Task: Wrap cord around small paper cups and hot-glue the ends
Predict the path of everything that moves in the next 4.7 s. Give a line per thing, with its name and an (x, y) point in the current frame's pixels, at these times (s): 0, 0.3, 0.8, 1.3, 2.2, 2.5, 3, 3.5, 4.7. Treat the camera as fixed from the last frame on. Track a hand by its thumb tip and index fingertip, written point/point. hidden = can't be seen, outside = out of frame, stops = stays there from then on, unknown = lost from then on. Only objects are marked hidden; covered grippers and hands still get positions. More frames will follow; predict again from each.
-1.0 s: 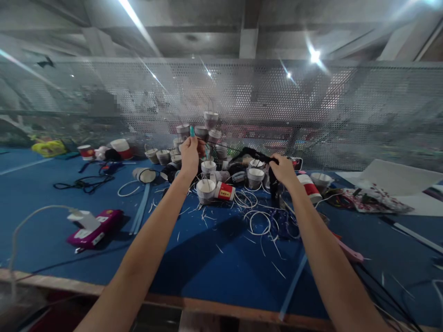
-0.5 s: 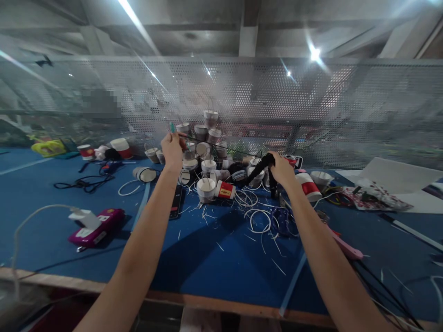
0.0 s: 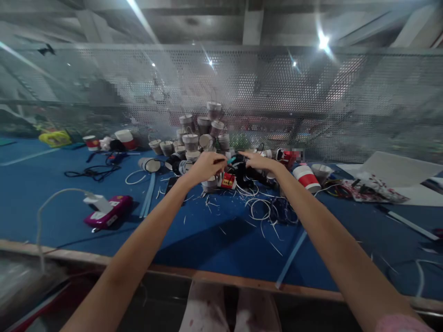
bundle of black cords: (248, 170) (245, 185) stops
single black cord: (229, 163) (237, 178) (221, 188) (217, 169) (235, 172) (240, 170) (239, 175) (225, 168) (239, 184)
thin white cord: hidden hidden hidden (212, 197) (250, 182) (244, 178) (237, 191) (234, 196) (234, 215)
left hand: (227, 162)/(227, 169) (229, 186)/(226, 190) (214, 179)/(215, 177) (210, 160)/(211, 159) (229, 171)/(226, 175) (236, 168)/(232, 173) (237, 170)/(235, 174) (222, 157)/(222, 160) (235, 185)/(234, 186)
right hand: (247, 164)/(239, 154) (263, 161)/(260, 158) (236, 210)/(231, 209) (209, 203)/(210, 202) (251, 175)/(251, 176) (248, 177)/(247, 178) (235, 208)/(239, 191) (255, 213)/(251, 197) unknown

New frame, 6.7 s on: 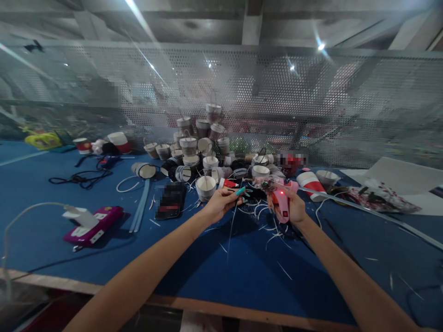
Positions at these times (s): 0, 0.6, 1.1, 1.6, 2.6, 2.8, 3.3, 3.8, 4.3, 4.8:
pink hot glue gun: (280, 196) (280, 197) (298, 184) (275, 196) (272, 198) (273, 197) (327, 226) (345, 238) stops
single black cord: (247, 192) (245, 189) (240, 189) (243, 191) (244, 191) (242, 191) (243, 191) (231, 202) (254, 190) (255, 189)
thin white cord: (231, 226) (223, 232) (221, 225) (221, 226) (217, 231) (215, 232) (223, 227) (227, 220) (254, 192) (257, 189)
left hand: (241, 194)/(242, 194) (239, 192)/(239, 192) (236, 190)/(235, 190) (239, 192)/(238, 192) (240, 195)/(239, 193) (240, 193)/(237, 191) (239, 191)/(238, 190) (238, 187)/(235, 187) (234, 186)/(233, 188) (236, 189)/(234, 192)
right hand: (280, 189)/(264, 187) (275, 190)/(264, 189) (285, 183)/(281, 187) (267, 202)/(267, 205) (266, 204)/(268, 209) (268, 201)/(272, 206) (333, 226)/(338, 221) (226, 214)/(230, 222) (273, 190)/(275, 196) (276, 195)/(275, 200)

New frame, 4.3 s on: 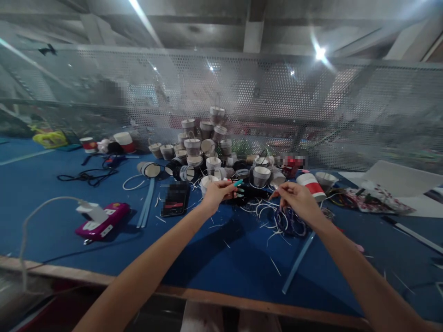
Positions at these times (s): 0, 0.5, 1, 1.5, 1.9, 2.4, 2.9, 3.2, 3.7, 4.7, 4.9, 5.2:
left hand: (237, 184)/(236, 187) (239, 187)/(237, 190) (241, 189)/(241, 185) (240, 189)/(240, 184) (241, 191)/(242, 185) (241, 192)/(242, 184) (241, 193)/(243, 185) (241, 193)/(243, 183) (241, 195)/(243, 184) (243, 194)/(240, 179) stops
right hand: (275, 188)/(276, 194) (277, 193)/(276, 198) (278, 195)/(276, 199) (278, 195)/(276, 200) (278, 197)/(275, 201) (275, 198)/(274, 202) (276, 197)/(274, 200) (274, 198)/(274, 201) stops

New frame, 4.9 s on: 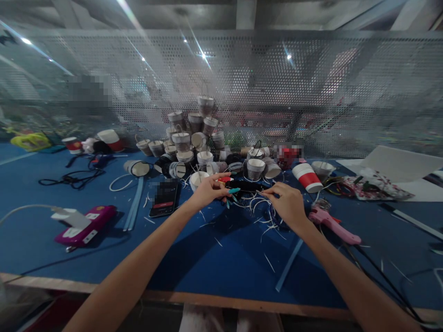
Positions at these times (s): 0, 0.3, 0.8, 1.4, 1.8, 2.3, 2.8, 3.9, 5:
single black cord: (245, 186) (246, 186) (246, 186) (244, 185) (239, 186) (234, 187) (235, 184) (233, 182) (228, 180)
thin white cord: (247, 189) (248, 189) (249, 189) (246, 188) (242, 188) (236, 192) (237, 186) (236, 184) (232, 182)
left hand: (233, 191)/(231, 174) (233, 192)/(232, 174) (233, 193)/(232, 175) (232, 189)/(229, 174) (231, 188)/(228, 172) (231, 189)/(227, 169) (232, 189)/(227, 169) (229, 186)/(225, 169) (225, 180)/(223, 171)
right hand: (264, 191)/(262, 194) (265, 190)/(265, 193) (266, 188)/(268, 195) (264, 190)/(259, 190) (255, 195)/(248, 191) (243, 194)/(240, 199) (246, 186)/(244, 186) (241, 183)/(244, 185) (238, 183)/(235, 186)

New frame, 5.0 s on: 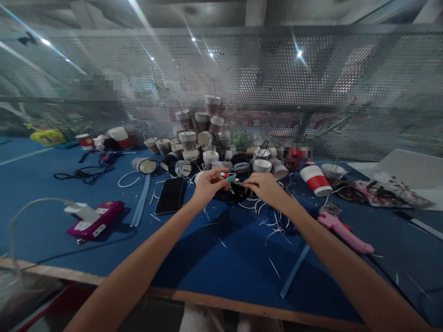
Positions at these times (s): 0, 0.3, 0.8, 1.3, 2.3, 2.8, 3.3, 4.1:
left hand: (230, 180)/(229, 170) (233, 183)/(231, 172) (234, 184)/(232, 172) (231, 182)/(228, 169) (225, 175)/(218, 162) (226, 176)/(220, 165) stops
right hand: (244, 184)/(240, 186) (247, 182)/(243, 182) (246, 185)/(246, 186) (243, 187)/(249, 191) (247, 188)/(247, 190) (248, 190)/(254, 189) (252, 190)/(253, 189) (254, 188)/(258, 187)

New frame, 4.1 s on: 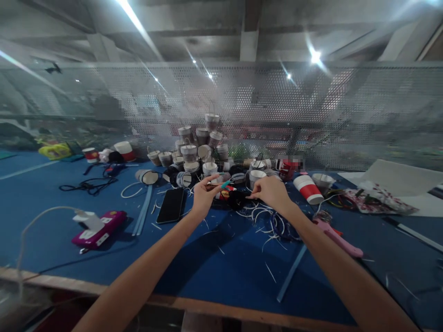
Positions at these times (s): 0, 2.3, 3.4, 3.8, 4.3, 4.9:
single black cord: (229, 190) (215, 193) (233, 196) stops
thin white cord: (235, 194) hidden (241, 202) stops
right hand: (251, 196)/(254, 195) (204, 202)/(210, 187) (254, 203)/(255, 207) (253, 204)/(254, 209) (258, 205)/(255, 208) (254, 206)/(253, 209)

